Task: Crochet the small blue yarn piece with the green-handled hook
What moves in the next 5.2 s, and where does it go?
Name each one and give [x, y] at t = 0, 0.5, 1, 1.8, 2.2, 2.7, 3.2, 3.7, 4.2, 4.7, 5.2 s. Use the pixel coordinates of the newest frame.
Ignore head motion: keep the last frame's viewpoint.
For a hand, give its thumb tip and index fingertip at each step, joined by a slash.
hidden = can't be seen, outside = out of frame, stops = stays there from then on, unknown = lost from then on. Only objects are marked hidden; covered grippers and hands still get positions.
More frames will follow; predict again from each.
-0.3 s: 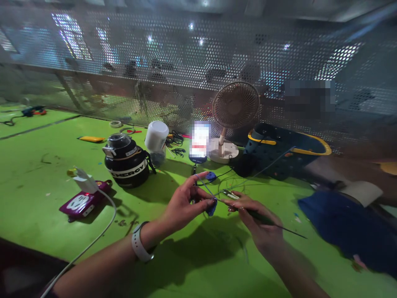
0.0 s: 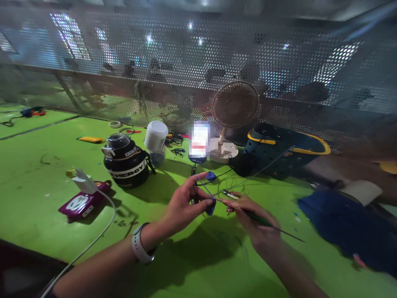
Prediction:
green-handled crochet hook: [257, 218] [251, 224] [265, 225] [258, 226] [257, 226] [257, 226] [258, 226] [249, 228] [252, 223] [249, 214] [245, 213]
small blue crocheted yarn piece: [211, 207] [214, 211] [213, 207] [212, 208] [213, 209] [213, 209] [213, 208] [219, 209] [220, 212] [217, 210] [216, 217]
left hand: [215, 201]/[208, 175] [217, 204]/[210, 175] [215, 200]/[208, 173] [215, 201]/[207, 172] [216, 202]/[208, 174] [214, 201]/[209, 175] [214, 198]/[210, 176] [218, 207]/[213, 179] [219, 213]/[215, 184] [221, 216]/[213, 180] [218, 206]/[223, 196]
right hand: [235, 211]/[230, 207] [234, 216]/[228, 210] [241, 213]/[238, 209] [235, 215]/[231, 212] [234, 215]/[230, 211] [235, 214]/[231, 212] [234, 215]/[231, 213] [230, 218]/[225, 212] [233, 214]/[227, 205] [230, 206]/[226, 202] [225, 207]/[223, 205]

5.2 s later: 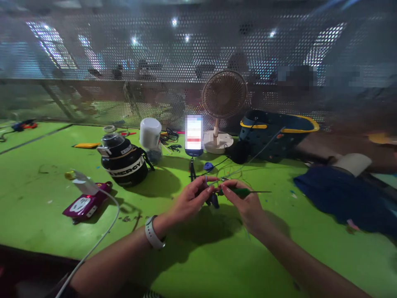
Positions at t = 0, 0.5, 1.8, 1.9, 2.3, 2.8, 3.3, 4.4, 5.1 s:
green-handled crochet hook: [241, 192] [242, 193] [249, 202] [249, 200] [248, 201] [246, 199] [246, 199] [243, 204] [247, 204]
small blue crocheted yarn piece: [214, 199] [215, 201] [215, 198] [214, 197] [213, 194] [211, 192] [210, 190] [209, 189] [209, 187]
left hand: [215, 189]/[220, 181] [215, 190]/[219, 179] [217, 193]/[210, 168] [216, 192]/[209, 168] [214, 188]/[208, 167] [212, 186]/[206, 164] [211, 184]/[206, 169] stops
right hand: [222, 189]/[220, 189] [221, 192]/[218, 181] [228, 194]/[224, 188] [229, 194]/[224, 189] [229, 194]/[222, 189] [230, 195]/[222, 189] [230, 197]/[222, 189] [228, 199]/[220, 195] [229, 196]/[219, 192]

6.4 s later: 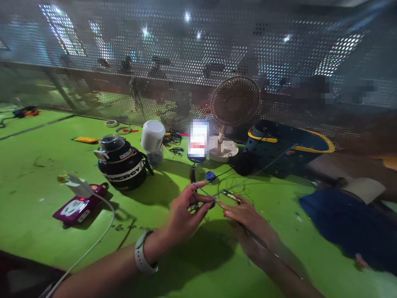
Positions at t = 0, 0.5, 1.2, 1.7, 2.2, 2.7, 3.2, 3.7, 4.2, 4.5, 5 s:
green-handled crochet hook: [254, 238] [250, 241] [247, 242] [246, 245] [260, 230] [262, 219] [249, 208] [247, 211] [245, 210] [247, 209] [248, 207]
small blue crocheted yarn piece: [211, 204] [211, 205] [214, 212] [213, 210] [212, 210] [214, 214] [214, 215] [212, 216] [210, 220] [208, 221] [207, 224]
left hand: [212, 203]/[208, 187] [214, 205]/[207, 182] [216, 206]/[205, 179] [218, 210]/[198, 173] [217, 209]/[200, 172] [218, 213]/[207, 178] [219, 214]/[209, 178] [218, 213]/[206, 178] [214, 214]/[207, 185] [212, 215]/[213, 189] [213, 219]/[217, 190]
right hand: [231, 221]/[223, 216] [228, 225]/[218, 218] [226, 226]/[218, 221] [228, 227]/[218, 217] [234, 218]/[227, 215] [238, 212]/[232, 209] [236, 201]/[232, 202] [235, 202]/[230, 201] [236, 201]/[230, 202] [237, 203]/[231, 203] [238, 203]/[234, 206]

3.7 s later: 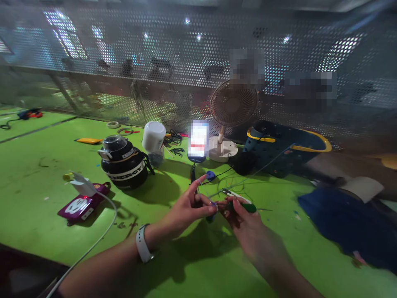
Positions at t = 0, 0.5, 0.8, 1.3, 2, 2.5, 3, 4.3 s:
green-handled crochet hook: [246, 208] [244, 207] [246, 206] [246, 204] [249, 209] [246, 208] [246, 208] [236, 219]
small blue crocheted yarn piece: [212, 213] [210, 217] [207, 218] [206, 220] [217, 217] [212, 216] [215, 214] [217, 214]
left hand: [217, 210]/[206, 176] [214, 210]/[207, 184] [211, 211]/[212, 188] [212, 215]/[217, 188] [219, 219]/[215, 183] [215, 204]/[218, 194] [220, 216]/[207, 177] [219, 216]/[196, 171]
right hand: [234, 199]/[229, 199] [235, 199]/[229, 200] [235, 200]/[230, 200] [237, 200]/[233, 203] [233, 199]/[228, 199] [230, 199]/[227, 199] [231, 198]/[228, 199] [223, 215]/[214, 200]

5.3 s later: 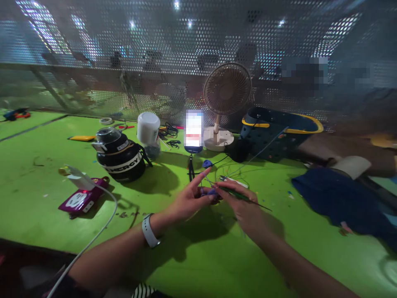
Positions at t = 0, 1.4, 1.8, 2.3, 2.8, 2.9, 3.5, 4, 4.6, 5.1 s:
green-handled crochet hook: [238, 195] [247, 185] [248, 185] [243, 189] [240, 191] [239, 192] [238, 197] [233, 197] [245, 202] [250, 190]
small blue crocheted yarn piece: [212, 193] [220, 190] [221, 190] [218, 192] [215, 194] [214, 194] [212, 198] [210, 198] [208, 200] [202, 195]
left hand: [216, 198]/[210, 168] [217, 200]/[209, 173] [219, 200]/[208, 171] [218, 196]/[208, 170] [218, 194]/[206, 168] [217, 193]/[206, 168] [216, 193]/[194, 160] [215, 191]/[185, 160] [210, 192]/[200, 166] [205, 188]/[201, 165]
right hand: [218, 189]/[217, 184] [225, 181]/[228, 175] [226, 180]/[229, 175] [223, 184]/[223, 178] [222, 186]/[218, 179] [221, 186]/[217, 180] [219, 189]/[216, 183] [219, 192]/[214, 185] [224, 197]/[223, 192] [235, 186]/[231, 183]

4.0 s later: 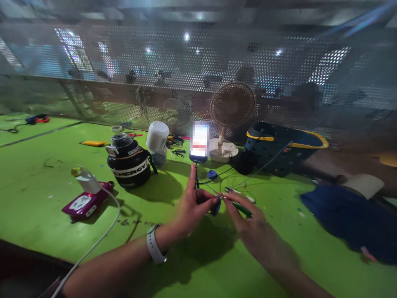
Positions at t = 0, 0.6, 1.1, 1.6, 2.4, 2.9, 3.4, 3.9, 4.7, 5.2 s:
green-handled crochet hook: [241, 208] [255, 213] [259, 201] [253, 197] [256, 197] [250, 191] [250, 197] [252, 190] [248, 193] [254, 193]
small blue crocheted yarn piece: [216, 208] [214, 211] [208, 205] [222, 214] [215, 211] [215, 220] [215, 224] [222, 213] [221, 217] [218, 215]
left hand: [222, 200]/[191, 168] [217, 201]/[206, 175] [212, 197]/[207, 174] [224, 212]/[221, 179] [221, 199]/[220, 201] [228, 211]/[221, 216] [228, 217]/[221, 223] [228, 219]/[227, 215] [227, 214]/[229, 208] [226, 209]/[228, 201]
right hand: [226, 202]/[220, 195] [232, 207]/[231, 200] [243, 196]/[239, 193] [239, 194]/[235, 191] [240, 191]/[237, 188] [237, 190]/[231, 196] [228, 199]/[235, 208] [235, 190]/[234, 200] [232, 194]/[238, 203] [234, 190]/[240, 201]

